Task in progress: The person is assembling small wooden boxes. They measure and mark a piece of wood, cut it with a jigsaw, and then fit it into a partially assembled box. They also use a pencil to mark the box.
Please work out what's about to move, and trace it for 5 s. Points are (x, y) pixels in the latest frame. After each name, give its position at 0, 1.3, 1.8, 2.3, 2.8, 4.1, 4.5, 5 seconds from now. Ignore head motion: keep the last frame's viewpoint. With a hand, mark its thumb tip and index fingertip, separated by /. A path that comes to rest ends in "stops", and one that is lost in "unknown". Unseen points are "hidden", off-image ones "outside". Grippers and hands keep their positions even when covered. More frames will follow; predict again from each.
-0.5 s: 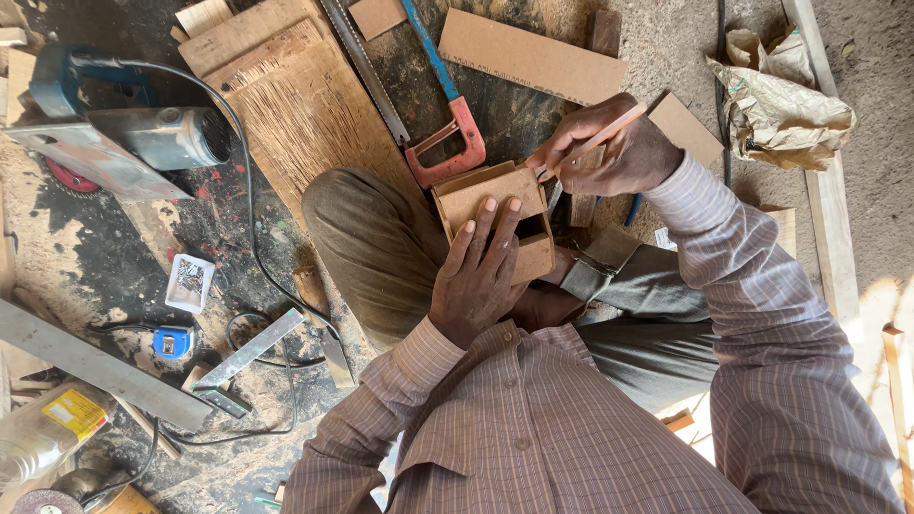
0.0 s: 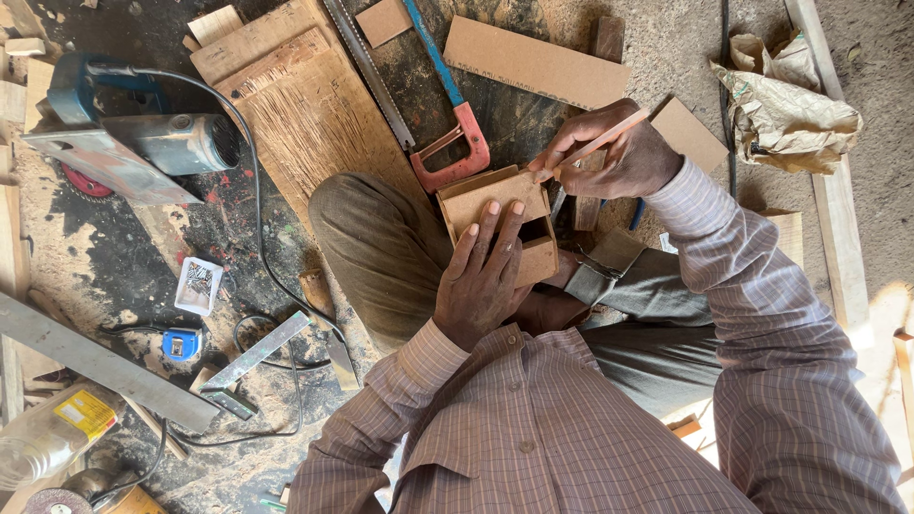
orange pencil: (594, 144) (589, 146) (593, 145) (583, 196) (526, 210) (527, 208) (531, 201) (533, 195)
left hand: (541, 268)/(511, 226) (540, 269)/(509, 230) (538, 268)/(510, 228) (538, 263)/(515, 222) (535, 260)/(526, 221) stops
right hand: (564, 177)/(557, 169) (559, 173)/(547, 165) (566, 178)/(558, 173) (539, 197)/(533, 186) (493, 216)/(488, 202) (492, 213)/(491, 197) (500, 203)/(496, 191) (500, 196)/(497, 182)

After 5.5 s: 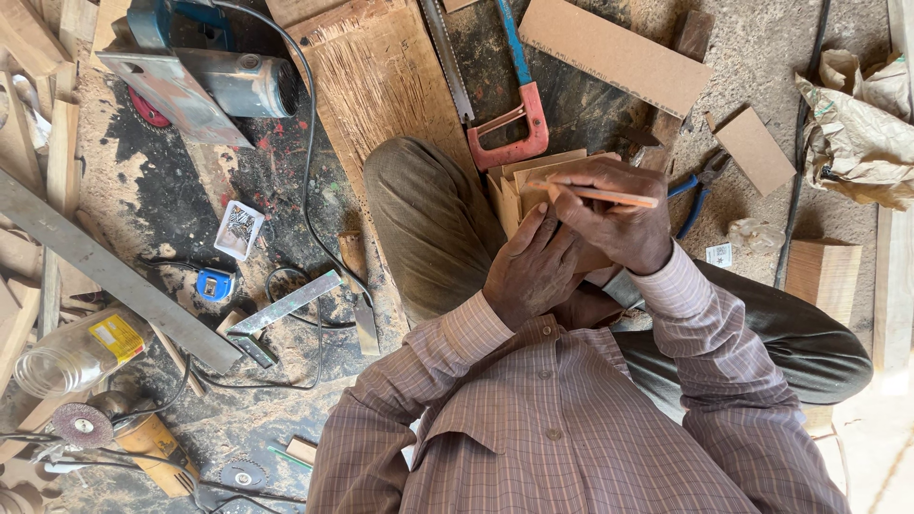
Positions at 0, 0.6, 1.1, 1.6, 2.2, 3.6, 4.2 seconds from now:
orange pencil: (597, 194) (588, 199) (698, 158) (644, 169) (750, 173) hidden (648, 241)
partly assembled wooden box: (548, 214) (546, 214) (563, 217) (561, 218) (557, 217) (756, 113) (760, 140)
small rectangular wooden panel: (560, 184) (558, 182) (561, 184) (558, 181) (655, 126) (717, 232) (609, 174)
left hand: (590, 257)/(582, 214) (592, 259)/(588, 209) (594, 256)/(577, 202) (591, 256)/(569, 205) (584, 266)/(568, 222) (697, 183)/(713, 169) (636, 214)/(603, 167)
right hand: (558, 193)/(559, 178) (554, 199)/(553, 184) (677, 132)/(661, 115) (611, 154)/(600, 151) (722, 122)/(713, 130) (744, 263)/(737, 259) (638, 215)/(635, 204)

